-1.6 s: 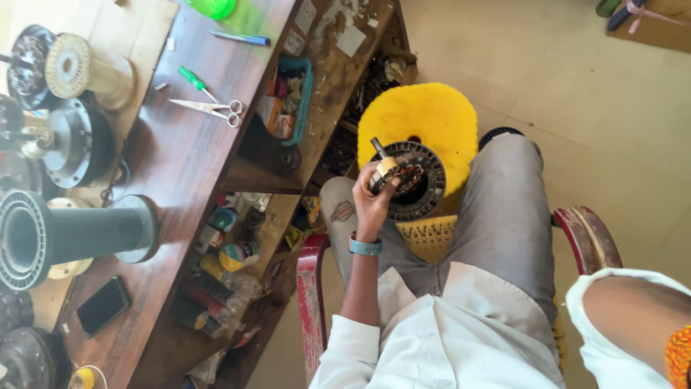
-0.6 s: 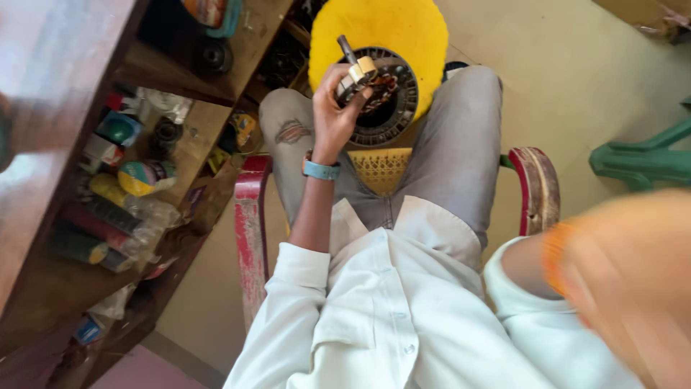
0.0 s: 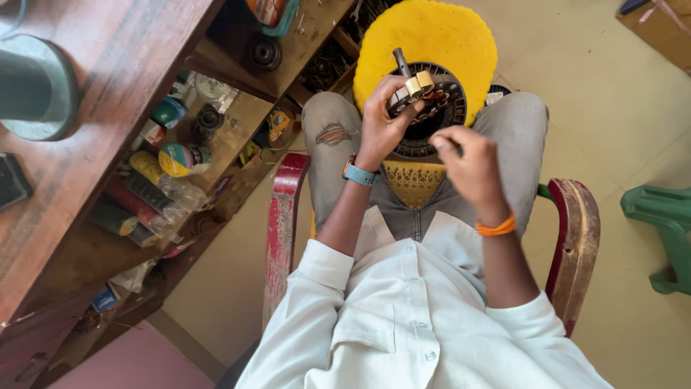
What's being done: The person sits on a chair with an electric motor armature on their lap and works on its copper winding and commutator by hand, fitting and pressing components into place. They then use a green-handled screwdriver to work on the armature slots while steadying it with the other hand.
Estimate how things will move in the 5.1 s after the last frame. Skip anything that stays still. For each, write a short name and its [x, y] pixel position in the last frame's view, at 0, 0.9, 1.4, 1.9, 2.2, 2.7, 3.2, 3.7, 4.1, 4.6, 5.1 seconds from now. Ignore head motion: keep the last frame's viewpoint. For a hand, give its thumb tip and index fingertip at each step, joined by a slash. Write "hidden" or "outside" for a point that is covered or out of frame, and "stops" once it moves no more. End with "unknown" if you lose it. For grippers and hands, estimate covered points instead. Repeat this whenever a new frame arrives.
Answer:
left hand: [421, 104]/[413, 89] [427, 104]/[417, 89] [424, 107]/[414, 90] [427, 107]/[414, 93] [427, 109]/[415, 96] [414, 109]/[397, 73] [417, 103]/[412, 85] [427, 100]/[413, 79] [427, 100]/[418, 79] stops
right hand: [437, 140]/[434, 141] [431, 56]/[429, 64] [454, 38]/[449, 45] [414, 48]/[417, 41] [409, 57]/[409, 49] [393, 54]/[394, 47] [427, 94]/[437, 94] [463, 143]/[465, 137] [610, 107]/[566, 51] [440, 95]/[436, 70] [451, 122]/[451, 108]

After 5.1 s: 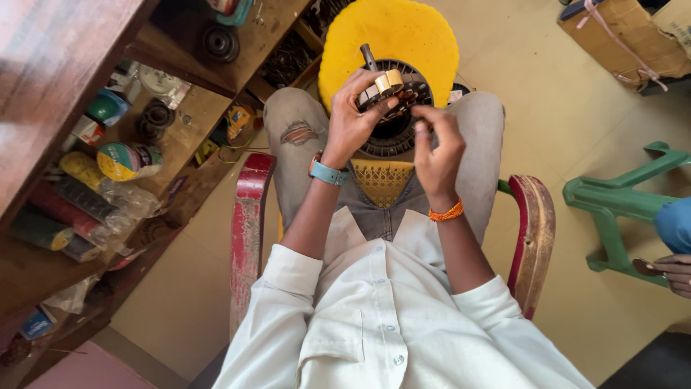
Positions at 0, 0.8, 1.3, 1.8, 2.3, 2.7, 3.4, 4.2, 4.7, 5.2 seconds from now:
motor armature with shaft and copper windings: [387, 93] [396, 90] [399, 89] [399, 92] [395, 93] [398, 85] [397, 90] [397, 93] [397, 86] [400, 85]
left hand: [395, 101]/[387, 77] [402, 100]/[393, 76] [405, 98]/[395, 77] [395, 103]/[369, 68] [401, 111]/[384, 62] [405, 97]/[392, 69] [401, 101]/[376, 74] [403, 106]/[373, 47] [405, 98]/[393, 81] [407, 100]/[395, 78]
right hand: [417, 120]/[416, 105] [436, 68]/[440, 71] [402, 41]/[408, 39] [379, 48]/[387, 39] [408, 114]/[415, 109] [454, 89]/[451, 89] [386, 54]/[392, 50] [405, 121]/[410, 120] [455, 57]/[459, 59] [396, 34]/[406, 32]

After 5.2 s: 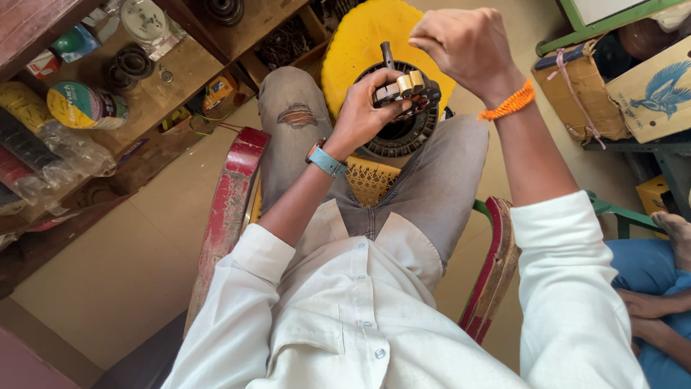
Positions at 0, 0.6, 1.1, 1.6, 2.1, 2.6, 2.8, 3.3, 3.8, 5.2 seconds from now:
left hand: [409, 106]/[402, 82] [401, 102]/[386, 61] [408, 106]/[397, 64] [408, 103]/[398, 86] [411, 107]/[400, 89] [404, 106]/[383, 64] [406, 106]/[392, 66] [407, 104]/[400, 76] [409, 104]/[398, 87] [410, 116]/[396, 58]
right hand: [414, 40]/[424, 41] [413, 84]/[425, 80] [431, 136]/[431, 134] [435, 54]/[440, 54] [418, 43]/[426, 43] [395, 62]/[405, 59] [421, 89]/[428, 87] [450, 120]/[445, 118] [431, 55]/[437, 55] [419, 128]/[422, 125]

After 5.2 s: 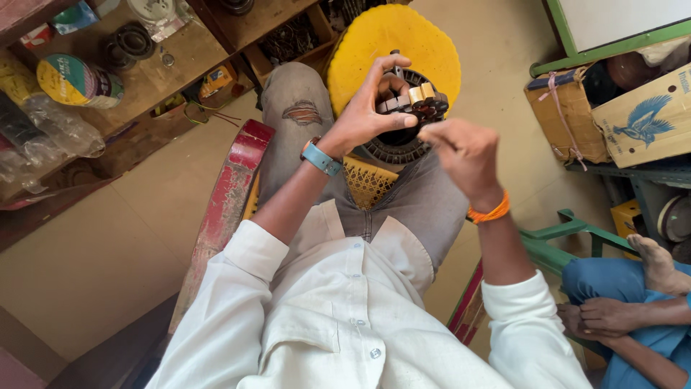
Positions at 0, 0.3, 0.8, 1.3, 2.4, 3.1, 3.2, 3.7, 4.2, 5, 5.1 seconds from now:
motor armature with shaft and copper windings: [413, 103] [412, 100] [411, 99] [412, 107] [415, 104] [411, 103] [410, 104] [408, 112] [397, 166] [404, 179] [404, 168]
left hand: [414, 123]/[405, 65] [415, 114]/[408, 80] [411, 114]/[412, 86] [410, 123]/[419, 96] [414, 116]/[406, 99] [412, 116]/[406, 90] [410, 117]/[405, 91] [406, 127]/[404, 95] [388, 177]/[385, 165] [393, 191]/[381, 184] [397, 182]/[388, 171]
right hand: [422, 136]/[426, 133] [445, 136]/[443, 134] [445, 66]/[451, 66] [428, 65]/[434, 64] [424, 141]/[427, 138] [429, 130]/[431, 134] [428, 130]/[430, 136] [404, 164]/[405, 166] [405, 198]/[408, 197] [441, 201]/[439, 198] [465, 179]/[461, 172]

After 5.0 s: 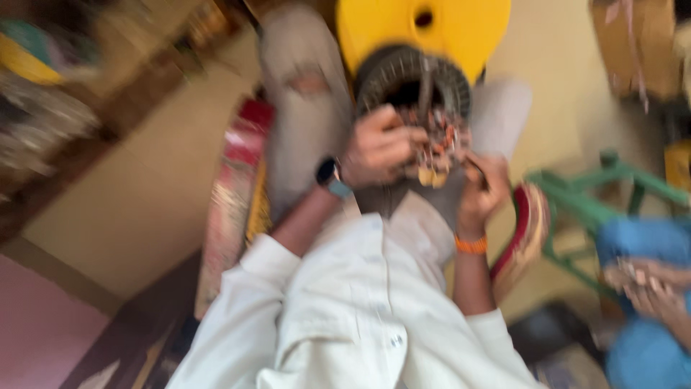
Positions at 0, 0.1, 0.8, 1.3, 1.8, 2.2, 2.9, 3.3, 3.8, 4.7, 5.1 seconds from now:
motor armature with shaft and copper windings: [430, 146] [431, 133] [437, 118] [431, 116] [433, 137] [430, 137] [439, 139] stops
green-handled screwdriver: hidden hidden outside outside [596, 126] [539, 174] [507, 175] [523, 164] [507, 196] [503, 194] [494, 190]
left hand: [416, 160]/[402, 152] [421, 148]/[410, 137] [438, 131]/[426, 116] [429, 124]/[425, 119] [420, 156]/[412, 145] [416, 157]/[414, 145] [427, 159]/[425, 142] stops
right hand: [471, 165]/[469, 161] [504, 140]/[499, 131] outside unknown

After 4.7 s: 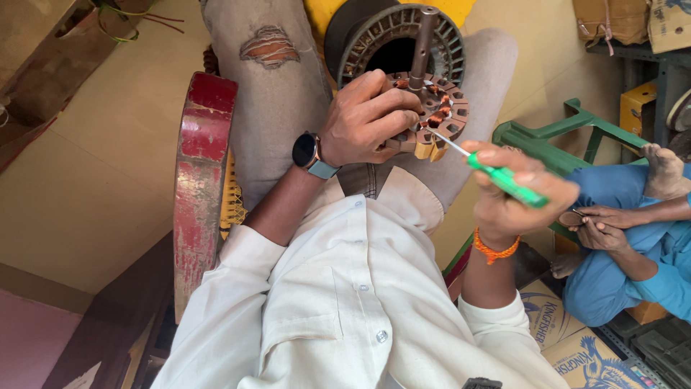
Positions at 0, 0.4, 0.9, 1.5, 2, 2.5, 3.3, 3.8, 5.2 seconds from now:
motor armature with shaft and copper windings: [424, 110] [423, 109] [423, 107] [424, 106] [423, 99] [423, 26] [408, 13] stops
green-handled screwdriver: [491, 171] [484, 169] [472, 152] [497, 132] [514, 91] outside hidden hidden hidden
left hand: [409, 133]/[408, 121] [408, 136]/[408, 121] [404, 134]/[409, 118] [408, 129]/[405, 117] [412, 114]/[404, 98] [422, 54]/[418, 15] [413, 32]/outside [411, 24]/outside [395, 22]/outside
right hand: [481, 170]/[530, 169] [467, 165]/[516, 163] [457, 148]/[498, 142] [487, 129]/[531, 118] [506, 95]/[544, 73] outside [491, 81]/[484, 78] [408, 70]/[420, 66] outside

